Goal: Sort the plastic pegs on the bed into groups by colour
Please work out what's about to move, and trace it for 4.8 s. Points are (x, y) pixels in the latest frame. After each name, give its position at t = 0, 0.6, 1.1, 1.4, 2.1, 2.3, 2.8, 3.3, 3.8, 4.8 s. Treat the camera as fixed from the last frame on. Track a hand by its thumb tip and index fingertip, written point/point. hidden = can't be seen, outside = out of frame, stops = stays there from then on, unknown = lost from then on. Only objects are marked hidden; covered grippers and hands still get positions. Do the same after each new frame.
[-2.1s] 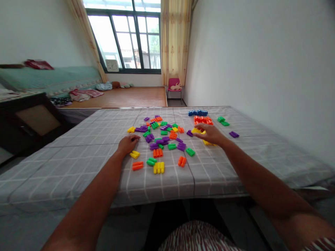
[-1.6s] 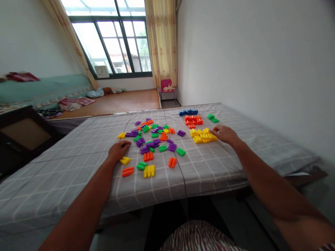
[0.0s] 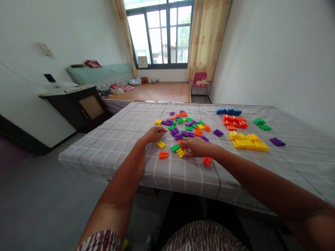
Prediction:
yellow triple peg: (182, 152) (206, 137) (249, 127) (246, 129) hidden hidden hidden hidden hidden hidden
yellow double peg: (161, 144) (163, 136) (235, 128) (238, 130) hidden hidden hidden hidden hidden hidden
purple plastic peg: (169, 123) (169, 123) (169, 123) (169, 123) (169, 123) (169, 123) (169, 123) (169, 123) (168, 122) (256, 119)
left hand: (163, 133)/(166, 132) (162, 139)/(166, 137) (232, 130)/(237, 124) (237, 133)/(242, 126) (214, 127)/(217, 125) (185, 128)/(187, 127) (165, 122)/(165, 124) (164, 126)/(164, 125) (162, 128)/(166, 128) (174, 124)/(172, 124)
right hand: (184, 157)/(183, 151) (210, 138)/(208, 135) (253, 127)/(251, 123) (247, 129)/(246, 127) (265, 126)/(257, 125) (251, 127)/(245, 126) (191, 130)/(188, 130) (175, 134)/(174, 129) (170, 125)/(168, 121) (257, 123)/(257, 116)

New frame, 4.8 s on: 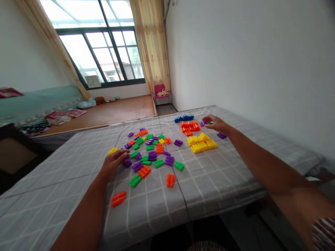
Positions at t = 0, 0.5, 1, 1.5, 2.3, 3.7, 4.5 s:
purple plastic peg: (203, 123) (223, 132) stops
green plastic peg: hidden hidden (150, 137) (150, 137) (149, 138) (215, 120) (214, 120)
left hand: (128, 154)/(129, 152) (128, 153)/(128, 152) (127, 154)/(127, 152) (116, 149)/(117, 148) (129, 155)/(133, 154) stops
right hand: (205, 127)/(203, 121) (226, 135)/(220, 130) (221, 137)/(215, 132) (204, 127)/(202, 124) (150, 142)/(148, 139) (215, 119)/(216, 119) (210, 109)/(209, 109)

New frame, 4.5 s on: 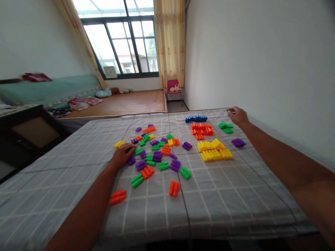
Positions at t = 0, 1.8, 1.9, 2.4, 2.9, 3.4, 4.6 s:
green plastic peg: (146, 137) (229, 125) stops
left hand: (136, 149)/(137, 149) (122, 149)/(125, 147) (122, 149)/(125, 147) (123, 149)/(127, 147) (122, 150)/(127, 147) (169, 145)/(175, 143) (167, 150)/(169, 148)
right hand: (229, 112)/(228, 111) (236, 123)/(238, 122) (235, 123)/(236, 123) (222, 117)/(220, 116) (180, 153)/(175, 153) (181, 155)/(177, 155) (185, 154)/(179, 152)

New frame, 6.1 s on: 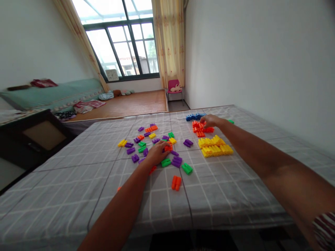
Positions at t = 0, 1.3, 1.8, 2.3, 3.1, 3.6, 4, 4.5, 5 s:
orange double peg: (119, 189) (119, 189) (119, 189) (123, 172) (134, 159) stops
purple plastic peg: (144, 163) (144, 163) (140, 156) (148, 148) (230, 121) (245, 138) stops
left hand: (169, 152)/(171, 148) (118, 138)/(122, 134) (114, 158)/(118, 155) (118, 180)/(123, 176) (131, 151)/(133, 149) (131, 152)/(132, 150) (131, 152)/(132, 150) (131, 152)/(135, 150) (134, 154)/(138, 151)
right hand: (204, 128)/(200, 124) (144, 150)/(143, 150) (142, 158)/(137, 157) (148, 153)/(144, 152) (229, 122)/(231, 121) (243, 132)/(244, 136) (238, 138)/(239, 133) (255, 126)/(254, 126) (185, 138)/(183, 134)

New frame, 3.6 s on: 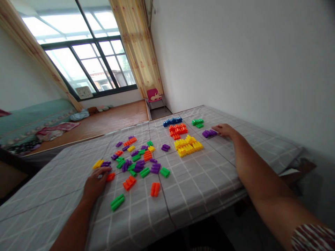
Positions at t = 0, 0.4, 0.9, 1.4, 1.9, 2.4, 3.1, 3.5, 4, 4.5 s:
purple double peg: (165, 148) (165, 148) (165, 148) (165, 148) (161, 150) (184, 141) (211, 130) (209, 132) (207, 131) (204, 133)
left hand: (109, 172)/(111, 169) (109, 172)/(111, 169) (109, 172)/(113, 169) (112, 173)/(117, 169) (113, 173)/(118, 169) (112, 172)/(116, 169) (112, 172)/(115, 169) (112, 172)/(115, 169) stops
right hand: (211, 128)/(213, 131) (207, 134)/(209, 130) (217, 121)/(217, 122) (161, 144)/(159, 141) (159, 155)/(162, 151) unknown

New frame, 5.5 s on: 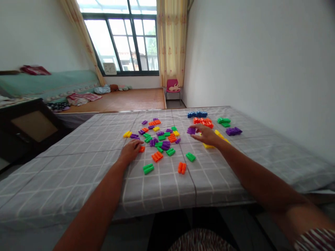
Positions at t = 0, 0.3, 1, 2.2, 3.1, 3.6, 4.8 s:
purple triple peg: (192, 130) (233, 131) (237, 129) hidden hidden hidden hidden
purple plastic peg: hidden hidden hidden hidden (187, 132) (235, 133) (236, 135)
purple double peg: (166, 145) (166, 145) (166, 145) (178, 141) (184, 145) (184, 145) (191, 139)
left hand: (141, 144)/(144, 143) (141, 144)/(143, 143) (141, 142)/(143, 142) (139, 139)/(141, 137) (130, 139)/(133, 137) stops
right hand: (193, 135)/(192, 128) (229, 132)/(234, 130) (229, 127)/(232, 125) (177, 136)/(181, 138) (188, 133)/(190, 131) (235, 133)/(238, 135) (191, 142)/(192, 136)

